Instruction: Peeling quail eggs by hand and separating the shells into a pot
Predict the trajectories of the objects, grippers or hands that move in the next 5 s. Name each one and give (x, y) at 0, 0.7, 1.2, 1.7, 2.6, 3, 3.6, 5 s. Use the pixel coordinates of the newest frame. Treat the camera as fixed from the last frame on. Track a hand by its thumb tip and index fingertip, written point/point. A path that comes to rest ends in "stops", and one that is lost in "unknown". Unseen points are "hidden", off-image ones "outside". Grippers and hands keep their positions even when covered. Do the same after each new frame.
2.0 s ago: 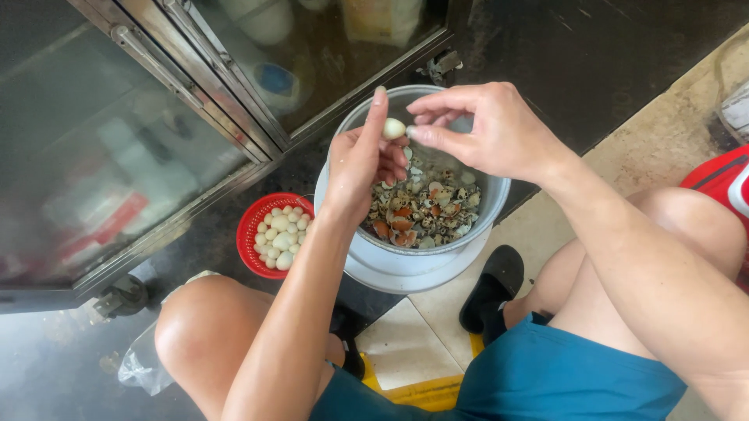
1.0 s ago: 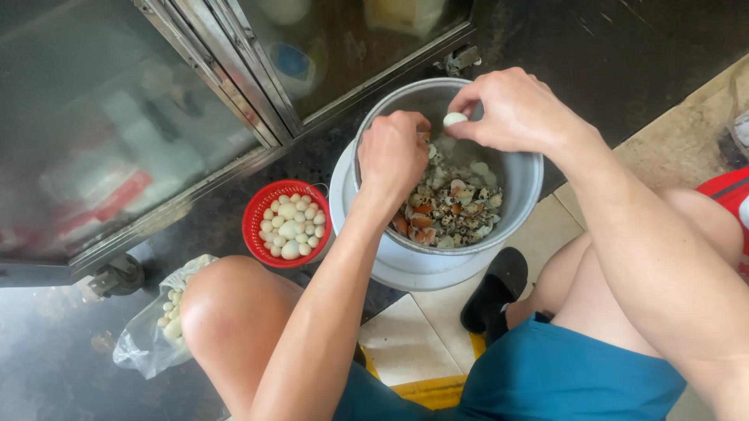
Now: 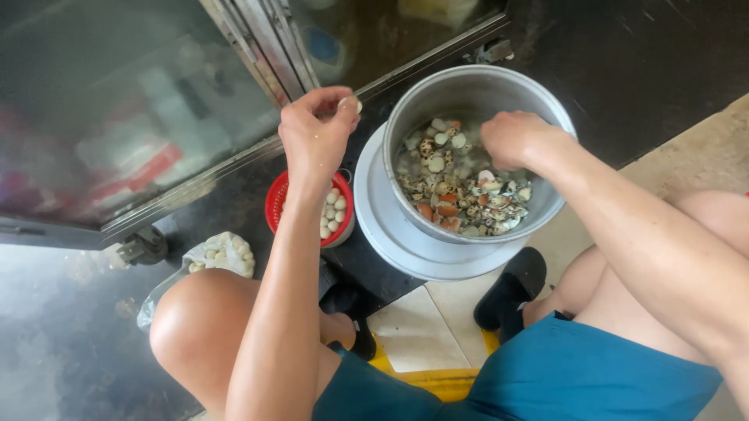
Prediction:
quail egg: hidden (482, 142) (466, 118) (483, 110) (484, 104) (487, 102) (482, 98) (461, 109)
left hand: (350, 102)/(348, 92) (313, 149)/(309, 146) (452, 104)/(472, 101) (485, 91)/(490, 96) (477, 93)/(481, 88) (477, 98)/(481, 89) (471, 90)/(486, 77) (482, 118)/(476, 101)
right hand: (505, 160)/(501, 155) (474, 153)/(479, 150) (468, 129)/(464, 109) (492, 100)/(498, 104) (486, 109)/(486, 90) (499, 89)/(495, 92) (509, 81)/(506, 89) (487, 113)/(485, 104)

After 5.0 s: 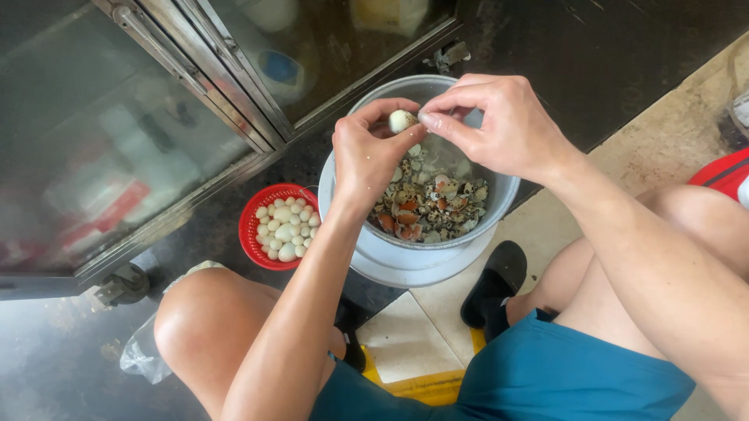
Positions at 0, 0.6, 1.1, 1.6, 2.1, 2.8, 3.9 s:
quail egg: (401, 120) (408, 129) (408, 113) (397, 113) (375, 132) (277, 208) hidden
left hand: (425, 126)/(417, 110) (429, 131)/(426, 120) (433, 122)/(425, 88) (406, 103)/(414, 84) (392, 125)/(399, 118) (285, 215)/(286, 208) (281, 162)/(276, 158)
right hand: (424, 122)/(422, 114) (426, 125)/(421, 128) (435, 110)/(430, 111) (435, 103)/(430, 105) (457, 129)/(444, 110) (422, 152)/(406, 127) (438, 170)/(432, 151)

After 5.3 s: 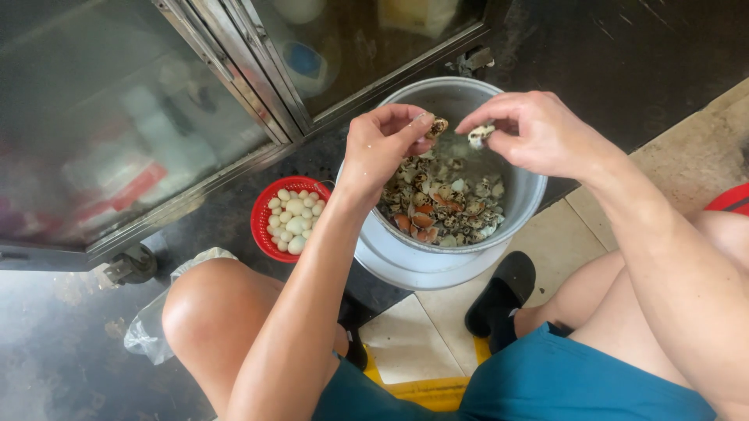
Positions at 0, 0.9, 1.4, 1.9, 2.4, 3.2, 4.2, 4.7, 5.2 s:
quail egg: (437, 126) (449, 117) (441, 116) (435, 123) (438, 124) (446, 122) (451, 124) (440, 122) (442, 121)
left hand: (431, 117)/(428, 115) (435, 111)/(447, 123) (432, 107)/(443, 99) (432, 99)/(432, 131) (432, 99)/(429, 140) (436, 113)/(451, 105) (448, 130)/(457, 106) (441, 121)/(444, 102) (443, 121)/(443, 103)
right hand: (487, 139)/(462, 128) (442, 137)/(439, 101) (452, 101)/(453, 101) (451, 118)/(446, 117) (451, 120)/(449, 116) (471, 109)/(467, 112) (478, 103)/(477, 110) (460, 123)/(456, 119) (461, 124)/(456, 118)

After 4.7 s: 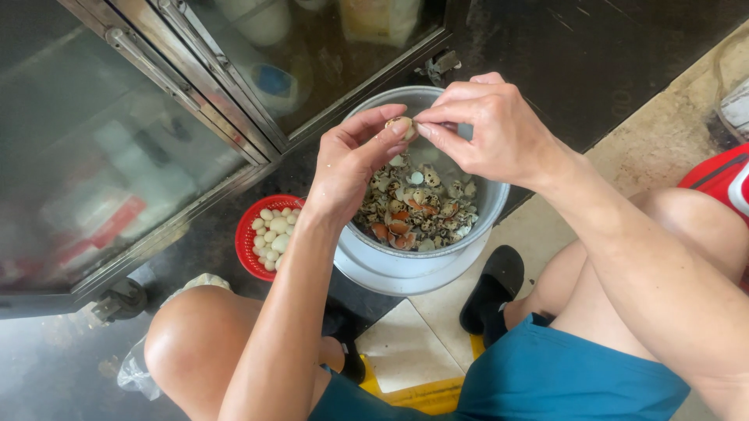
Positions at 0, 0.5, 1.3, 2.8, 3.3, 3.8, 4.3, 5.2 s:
quail egg: (401, 129) (403, 128) (405, 126) (381, 111) (396, 121) (400, 131) stops
left hand: (401, 129)/(404, 109) (403, 128)/(403, 111) (399, 129)/(406, 111) (370, 102)/(383, 94) (420, 135)/(403, 102) (418, 135)/(408, 116) (419, 142)/(412, 119) (428, 138)/(413, 108)
right hand: (421, 128)/(417, 125) (422, 129)/(416, 124) (433, 115)/(429, 119) (415, 159)/(410, 162) (421, 122)/(411, 115) (421, 128)/(411, 130) (422, 128)/(414, 133) (427, 119)/(420, 119)

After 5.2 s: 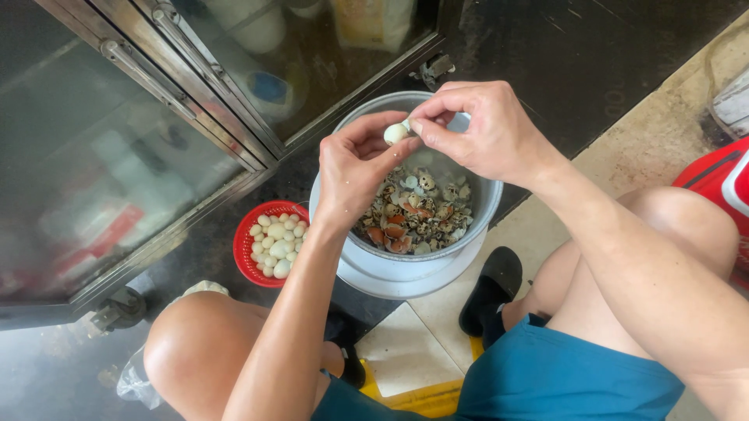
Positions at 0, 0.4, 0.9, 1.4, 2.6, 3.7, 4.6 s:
quail egg: (396, 134) (389, 134) (389, 133) (388, 125) (381, 131) (271, 231) hidden
left hand: (420, 143)/(405, 114) (414, 141)/(399, 125) (413, 142)/(402, 119) (407, 142)/(396, 109) (385, 134)/(363, 73) (275, 239)/(271, 226) (321, 131)/(321, 119)
right hand: (418, 124)/(411, 125) (417, 128)/(412, 129) (410, 126)/(407, 126) (416, 118)/(418, 123) (434, 84)/(437, 95) (421, 184)/(431, 176) (376, 182)/(368, 167)

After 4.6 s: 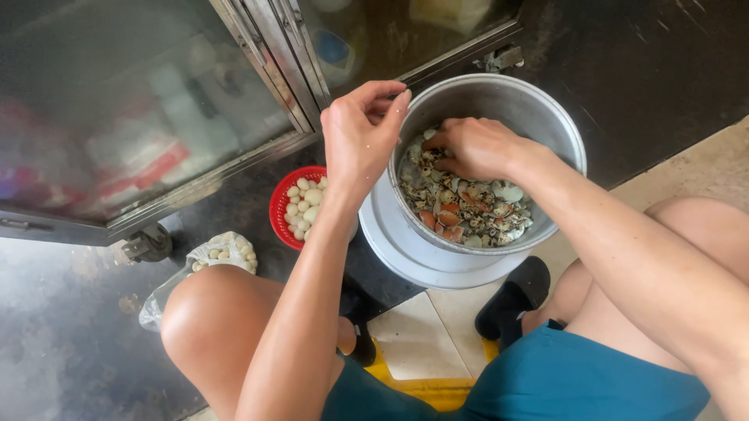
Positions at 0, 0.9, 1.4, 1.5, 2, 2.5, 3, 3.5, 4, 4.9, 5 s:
speckled quail egg: hidden hidden hidden hidden (427, 168) (471, 130) (485, 116) (479, 110) (480, 119) stops
left hand: (403, 97)/(404, 85) (420, 101)/(422, 92) (424, 106)/(424, 97) (424, 105)/(423, 97) (420, 105)/(422, 95) (469, 118)/(469, 113) (484, 88)/(485, 110) (476, 84)/(474, 106) (489, 93)/(480, 110) (488, 98)/(480, 121) (486, 99)/(480, 114)
right hand: (437, 163)/(430, 146) (434, 176)/(440, 170) (439, 150)/(450, 144) (435, 153)/(446, 144) (431, 175)/(439, 165) (494, 126)/(495, 139) (492, 120)/(494, 103) (501, 103)/(490, 101) (500, 110)/(495, 114) (501, 114)/(496, 118) (507, 111)/(503, 114)

